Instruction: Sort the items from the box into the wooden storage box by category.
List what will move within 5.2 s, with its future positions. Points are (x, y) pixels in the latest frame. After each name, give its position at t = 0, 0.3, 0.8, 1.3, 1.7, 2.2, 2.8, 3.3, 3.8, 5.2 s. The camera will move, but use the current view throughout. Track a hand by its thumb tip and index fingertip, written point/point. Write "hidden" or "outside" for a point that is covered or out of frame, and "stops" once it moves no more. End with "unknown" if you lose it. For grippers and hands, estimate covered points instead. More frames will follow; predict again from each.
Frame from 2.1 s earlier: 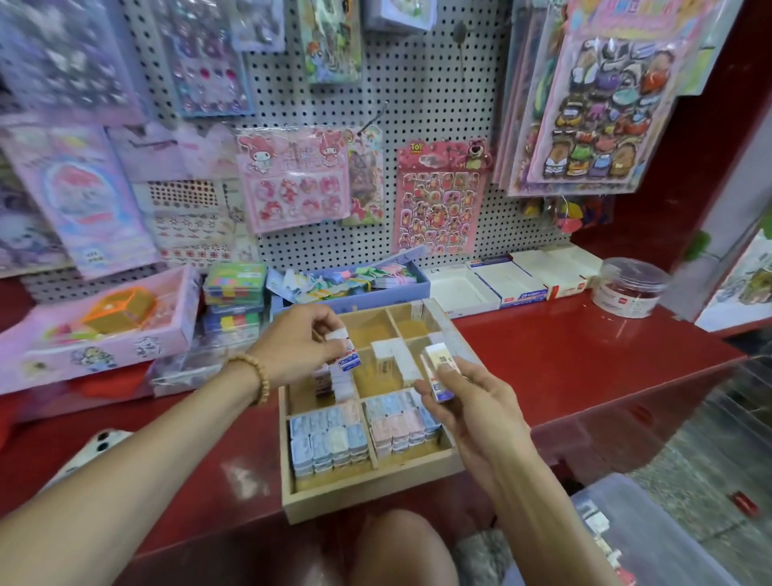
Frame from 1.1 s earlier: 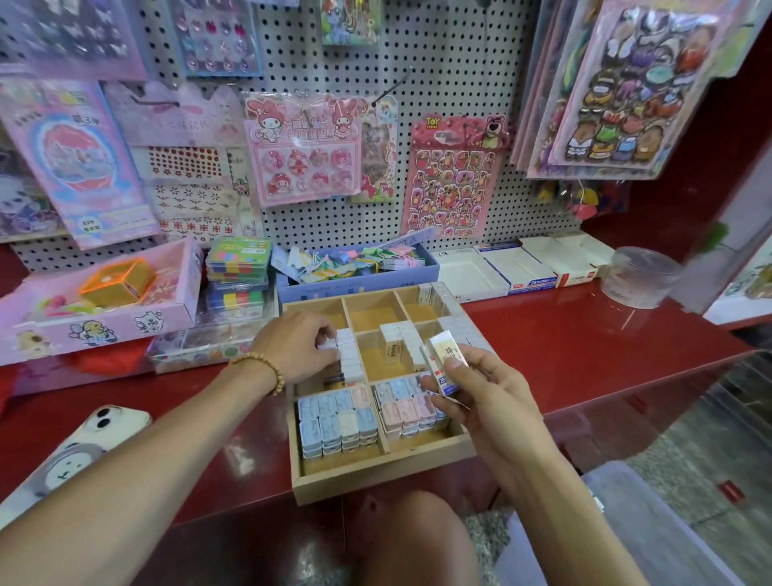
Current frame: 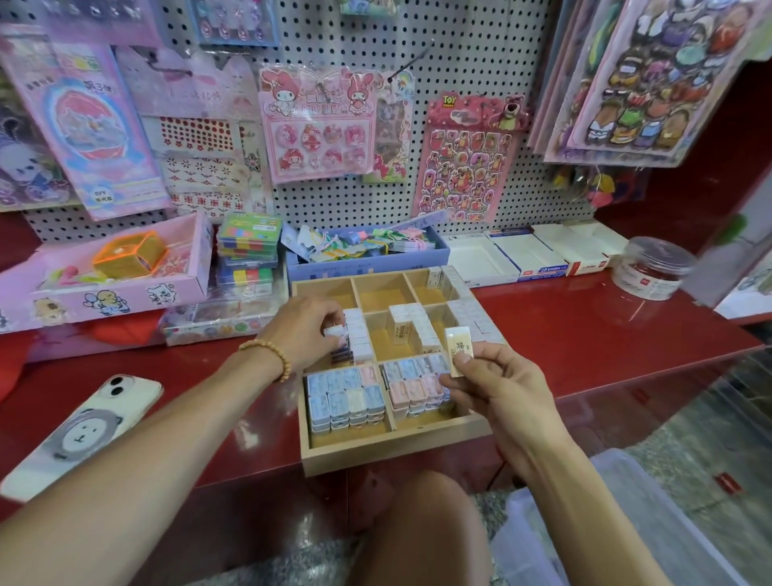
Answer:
tan eraser: (460, 348) (460, 350) (438, 340) (399, 325) (408, 325) (407, 320) hidden hidden hidden hidden
left hand: (344, 337)/(342, 327) (335, 341)/(344, 330) (433, 318)/(434, 308) (405, 317)/(406, 307) (399, 325)/(412, 322) (413, 321)/(411, 309) (554, 391)/(562, 390) (664, 568)/(672, 570) (580, 548)/(567, 541) (585, 541)/(566, 540)
right hand: (454, 356)/(459, 350) (454, 357)/(457, 355) (436, 353)/(443, 346) (539, 345)/(533, 339) (564, 350)/(560, 342) (579, 363)/(573, 354) outside outside outside (595, 534)/(599, 545)

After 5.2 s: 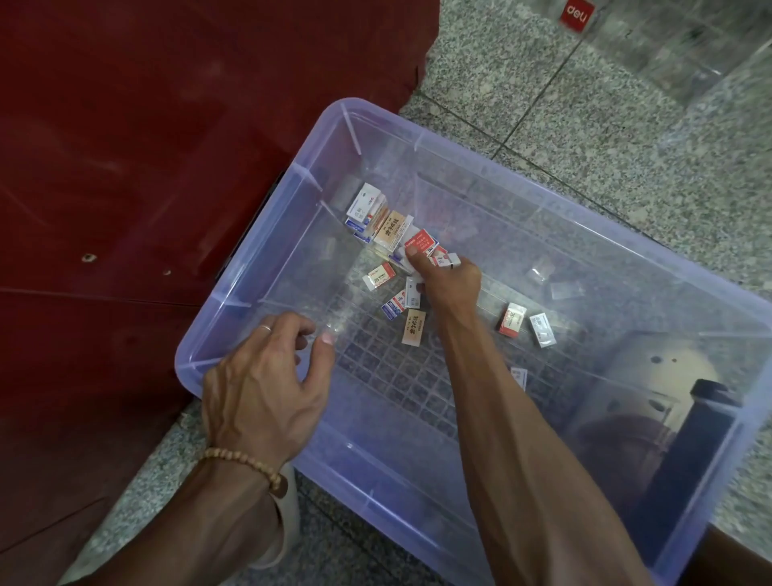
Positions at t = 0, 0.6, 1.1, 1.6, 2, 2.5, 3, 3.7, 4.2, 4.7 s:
red and white eraser: (420, 244) (417, 247) (420, 277) (370, 278) hidden hidden hidden hidden hidden hidden
blue and white eraser: hidden hidden (451, 299) (439, 333) hidden hidden hidden hidden hidden hidden
left hand: (325, 331)/(314, 337) (325, 336)/(315, 339) (325, 330)/(327, 325) (325, 291)/(339, 265) unknown
right hand: (406, 248)/(418, 255) (403, 260)/(430, 254) (401, 292)/(408, 275) (322, 302)/(331, 282) unknown

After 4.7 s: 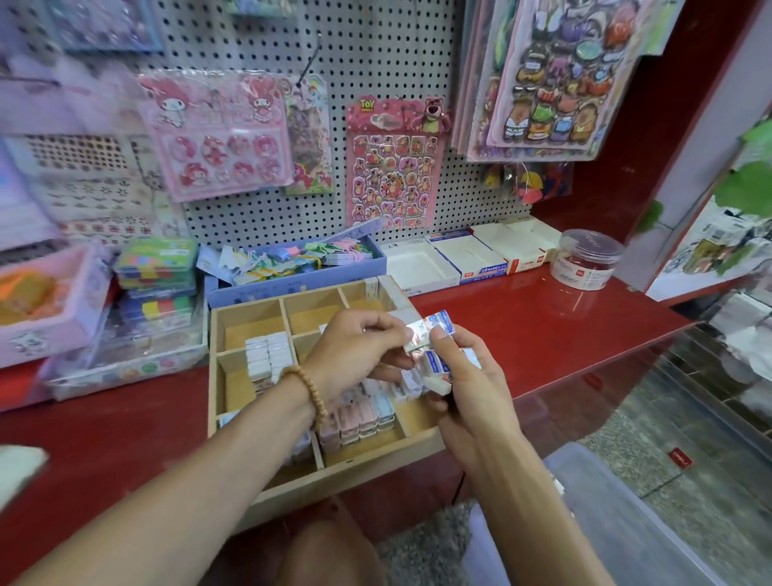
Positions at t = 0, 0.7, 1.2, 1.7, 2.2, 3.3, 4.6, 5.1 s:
blue and white eraser: (431, 327) (334, 327) (260, 370) (263, 379) (259, 379) hidden hidden hidden
red and cream eraser: hidden (406, 349) (371, 364) (362, 366) (356, 371) (399, 343) (383, 327) (383, 341)
blue and white eraser: (469, 358) (442, 366) (410, 378) (400, 378) (395, 381) (445, 359) (468, 348) (464, 344)
blue and white eraser: hidden hidden hidden hidden hidden (418, 380) (464, 366) (462, 370)
left hand: (414, 335)/(413, 340) (317, 315)/(314, 314) (262, 345)/(264, 344) (254, 377)/(265, 366) (264, 371)/(264, 367) (391, 344)/(394, 330) (381, 328)/(376, 324) (397, 305)/(395, 303)
right hand: (430, 330)/(431, 329) (411, 339)/(412, 326) (377, 353)/(375, 349) (369, 352)/(368, 349) (362, 356)/(364, 352) (407, 331)/(405, 341) (462, 357)/(453, 343) (459, 353)/(450, 346)

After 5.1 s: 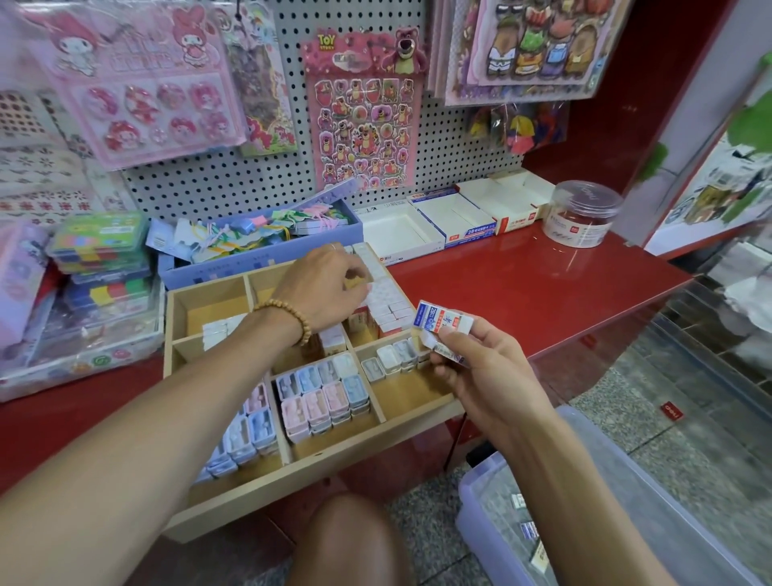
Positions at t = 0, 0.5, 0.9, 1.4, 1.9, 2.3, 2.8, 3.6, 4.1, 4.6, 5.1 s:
blue and white eraser: (443, 319) (380, 324) (289, 347) (258, 357) (190, 328) (178, 338) (218, 356) hidden hidden hidden hidden
blue and white eraser: (442, 347) (402, 367) (377, 368) (308, 390) (219, 357) (193, 364) (224, 370) hidden hidden hidden hidden
tan eraser: hidden hidden (391, 341) (337, 360) (264, 337) (288, 358) (331, 362) (311, 354) (313, 328) (312, 332) (307, 329)
left hand: (369, 278)/(368, 275) (370, 326)/(375, 322) (285, 346)/(290, 346) (290, 379)/(288, 356) (206, 346)/(214, 327) (189, 348)/(201, 325) (228, 368)/(234, 339) (257, 344)/(258, 332) (310, 330)/(311, 294) (301, 329)/(320, 318) (318, 333)/(317, 311)
right hand: (437, 329)/(428, 321) (395, 342)/(395, 311) (367, 342)/(382, 331) (293, 357)/(316, 349) (223, 339)/(238, 333) (266, 325)/(280, 334) (323, 340)/(340, 340) (314, 364)/(335, 356) (342, 350)/(346, 341) (470, 338)/(464, 325) (495, 337)/(492, 327)

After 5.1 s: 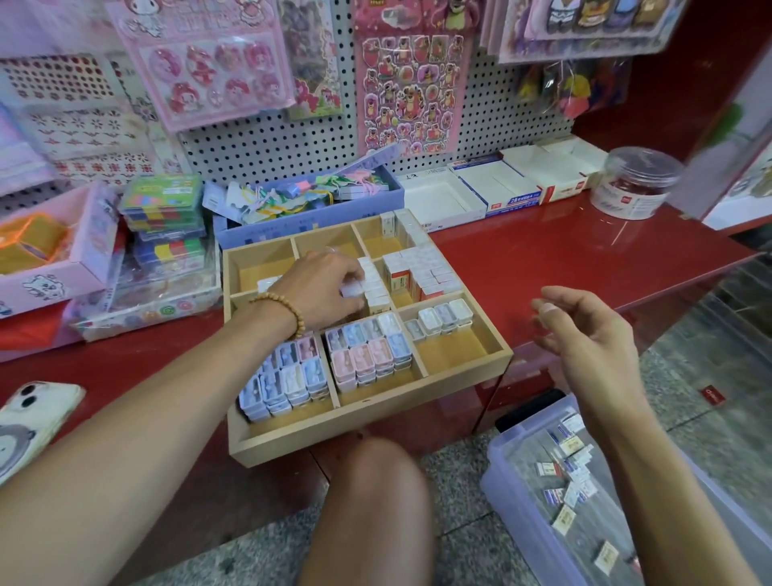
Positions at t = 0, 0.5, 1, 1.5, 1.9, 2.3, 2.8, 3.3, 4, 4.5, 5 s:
blue and white eraser: hidden hidden hidden hidden hidden hidden hidden hidden hidden (574, 490) (600, 452)
blue and white eraser: hidden hidden hidden hidden hidden hidden (582, 452) (577, 456) (581, 462) (616, 482) (683, 460)
red and cream eraser: hidden hidden hidden hidden hidden hidden hidden hidden hidden (603, 474) (660, 449)
left hand: (363, 293)/(361, 273) (427, 304)/(432, 296) (620, 503)/(630, 500) (586, 471)/(577, 465) (565, 477)/(545, 472) (568, 477)/(547, 472) (565, 477)/(546, 470) (563, 476)/(548, 470) (559, 477)/(546, 474) (583, 485)/(562, 466) (603, 455)/(607, 448)
right hand: (540, 302)/(537, 292) (653, 350)/(646, 334) outside (660, 532)/(662, 522) (589, 476)/(599, 484) (584, 448)/(581, 473) (565, 445)/(577, 456) (558, 452)/(567, 453) (562, 455)/(575, 456) (602, 476)/(595, 465) (676, 449)/(646, 435)

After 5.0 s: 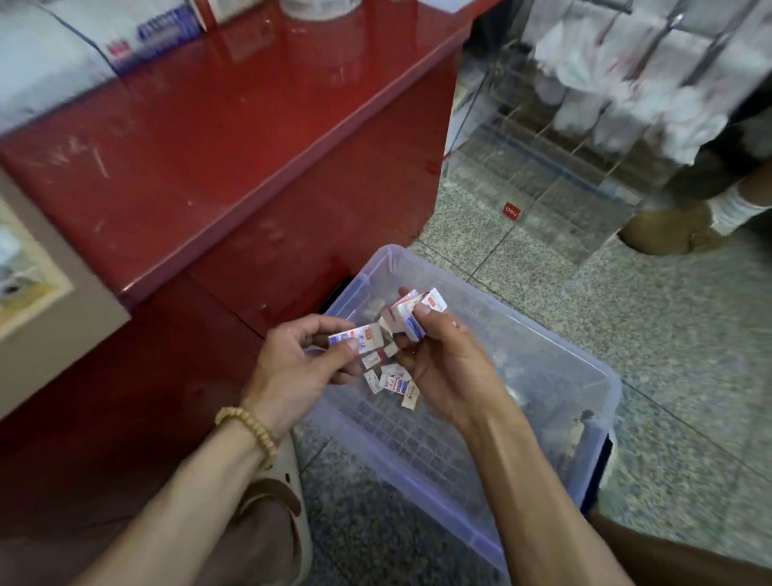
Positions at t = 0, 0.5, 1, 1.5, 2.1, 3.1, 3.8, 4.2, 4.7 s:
blue and white eraser: (356, 340) (133, 391) outside outside outside hidden outside stops
blue and white eraser: (423, 311) (263, 357) hidden outside outside hidden outside outside hidden
red and cream eraser: (399, 311) (239, 352) outside outside outside outside outside outside outside
left hand: (354, 344)/(357, 333) (134, 389)/(109, 357) outside outside outside outside outside outside outside
right hand: (401, 306)/(395, 297) (258, 327)/(249, 325) outside outside outside outside outside outside outside

